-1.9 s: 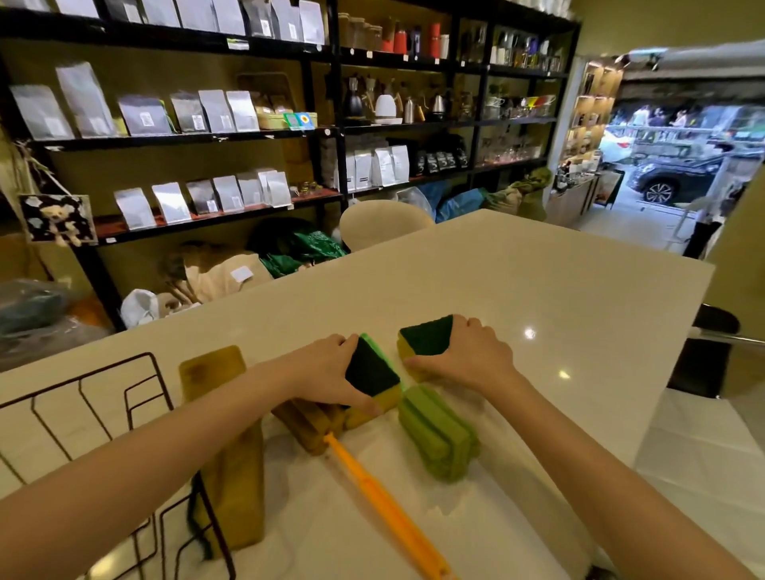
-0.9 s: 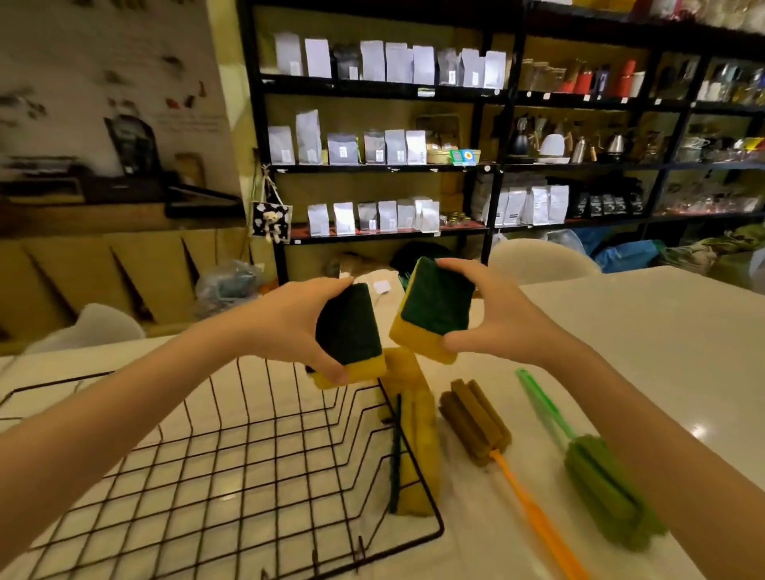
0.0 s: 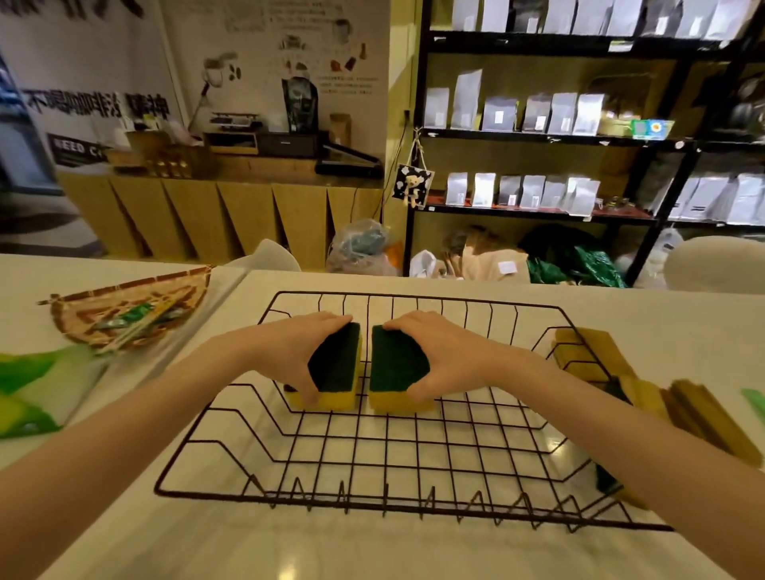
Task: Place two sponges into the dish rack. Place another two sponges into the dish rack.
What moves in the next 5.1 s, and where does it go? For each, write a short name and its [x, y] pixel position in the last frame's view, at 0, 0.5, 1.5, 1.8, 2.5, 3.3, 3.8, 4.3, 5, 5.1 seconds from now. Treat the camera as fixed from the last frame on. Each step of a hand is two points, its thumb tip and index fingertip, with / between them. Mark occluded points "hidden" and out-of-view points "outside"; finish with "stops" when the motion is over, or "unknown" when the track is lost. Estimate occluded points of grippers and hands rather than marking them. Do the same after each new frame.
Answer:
yellow sponge with green pad: [400, 368] [384, 374] [383, 363] stops
yellow sponge with green pad: [633, 431] [633, 431] [633, 431] [633, 431] [641, 439] outside [734, 343] [712, 371] [720, 375] [721, 376]
yellow sponge with rough green pad: [589, 356] [589, 356] [589, 356] [589, 356] [594, 358] [585, 375] [585, 378] [592, 380] [675, 327] [678, 328]
left hand: [323, 400]/[357, 316] [321, 395]/[358, 321] [559, 373]/[544, 339] [672, 367]/[653, 354] [638, 368]/[637, 329] [624, 403]/[631, 352] [629, 402]/[635, 352] [635, 403]/[642, 353] [698, 338]/[675, 304] [699, 337]/[680, 314]
right hand: [398, 395]/[378, 327] [386, 396]/[370, 335] [574, 344]/[552, 297] [695, 389]/[668, 329] [651, 486]/[655, 360] outside [750, 342]/outside [729, 399]/[736, 351] [723, 389]/[728, 341] [724, 390]/[727, 342]

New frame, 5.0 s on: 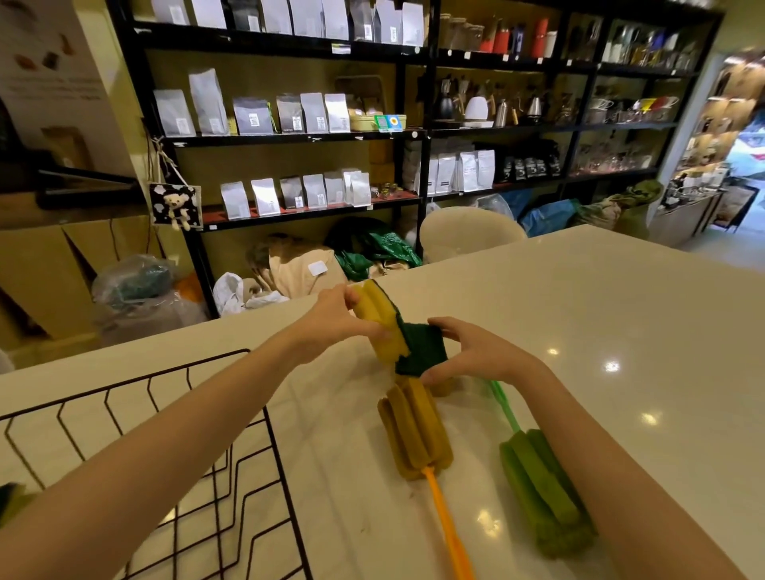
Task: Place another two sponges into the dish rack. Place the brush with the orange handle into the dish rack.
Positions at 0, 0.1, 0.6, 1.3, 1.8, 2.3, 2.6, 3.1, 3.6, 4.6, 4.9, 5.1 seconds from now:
yellow sponge with green pad: [423, 354] [424, 354] [421, 356] [419, 355] [410, 317] [245, 355] [159, 434] [164, 484] [168, 490] [177, 481] stops
yellow sponge with rough green pad: [380, 321] [383, 322] [365, 349] [367, 350] [342, 311] [131, 370] [26, 468] [68, 519] [69, 531] [71, 518] stops
left hand: [389, 331]/[370, 301] [390, 330]/[375, 310] [350, 384]/[338, 357] [373, 377]/[382, 317] [354, 342]/[361, 259] [148, 436]/[178, 284] [40, 539]/[84, 359] [88, 579]/[115, 424] outside/[117, 442] [278, 464]/[307, 383] [400, 453]/[449, 369] [392, 456]/[457, 395]
right hand: [418, 373]/[424, 319] [419, 374]/[423, 319] [419, 374]/[422, 319] [416, 379]/[419, 317] [406, 349]/[404, 268] [235, 401]/[223, 285] [129, 489]/[136, 378] [137, 543]/[133, 438] [143, 554]/[132, 442] [308, 424]/[325, 321] [424, 525]/[428, 426] outside/[446, 485]

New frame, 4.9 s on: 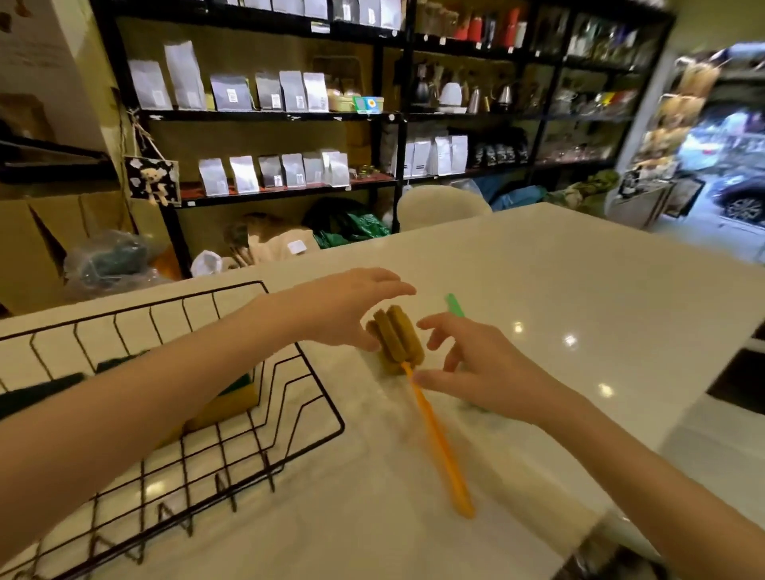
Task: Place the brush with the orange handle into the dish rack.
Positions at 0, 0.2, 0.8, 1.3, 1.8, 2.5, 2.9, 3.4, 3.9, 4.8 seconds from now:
sponge brush with orange handle: [418, 392] [418, 392] [420, 385] [353, 302] [132, 300] [34, 472] [47, 504] [70, 503] [59, 501] [66, 499]
left hand: [387, 341]/[423, 283] [380, 356]/[430, 311] [389, 339]/[413, 321] [309, 272]/[334, 235] [37, 294]/[48, 228] outside outside outside outside [469, 338]/[439, 287]
right hand: [406, 373]/[408, 318] [413, 414]/[421, 365] [423, 412]/[423, 395] [360, 329]/[357, 312] [170, 323]/[160, 306] [69, 453]/[53, 448] [100, 473]/[90, 473] [143, 481]/[111, 468] [135, 475]/[81, 476] [445, 262]/[434, 230]

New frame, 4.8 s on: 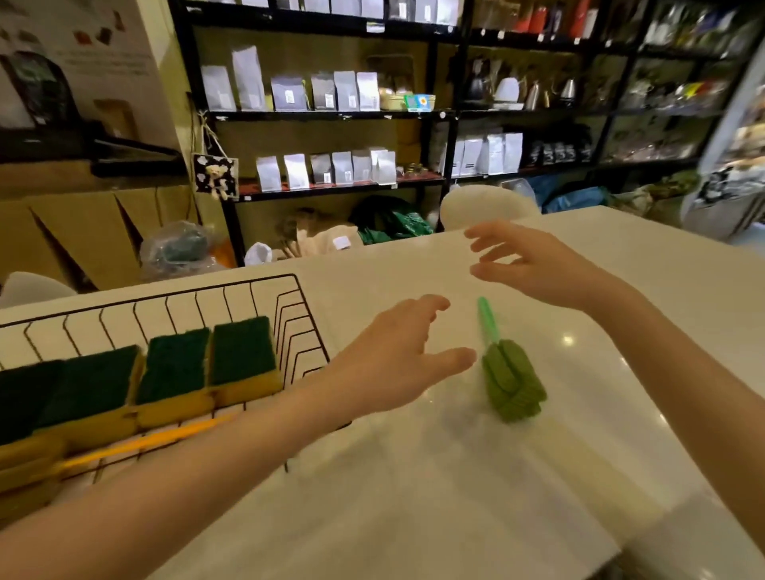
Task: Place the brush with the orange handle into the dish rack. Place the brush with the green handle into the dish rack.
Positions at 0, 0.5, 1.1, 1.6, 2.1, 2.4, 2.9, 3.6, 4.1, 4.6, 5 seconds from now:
sponge brush with green handle: [500, 350] [501, 345] [492, 329] [389, 277] [215, 318] [130, 396] [105, 372] [78, 300] [57, 293] [151, 349] [172, 419]
left hand: [482, 344]/[459, 290] [566, 387]/[503, 345] [524, 370]/[490, 321] [393, 306]/[373, 256] [174, 366]/[160, 306] [58, 448]/[72, 382] [14, 374]/[68, 347] [63, 272]/[100, 280] outside/[58, 273] outside/[19, 368] [15, 460]/[61, 428]
right hand: [469, 265]/[461, 232] [512, 327]/[476, 315] [500, 316]/[484, 310] [414, 265]/[400, 252] [263, 286]/[249, 272] [192, 360]/[181, 345] [154, 331]/[142, 318] [58, 308]/[79, 223] [105, 344]/[97, 278] [208, 364]/[179, 309] [220, 436]/[196, 378]

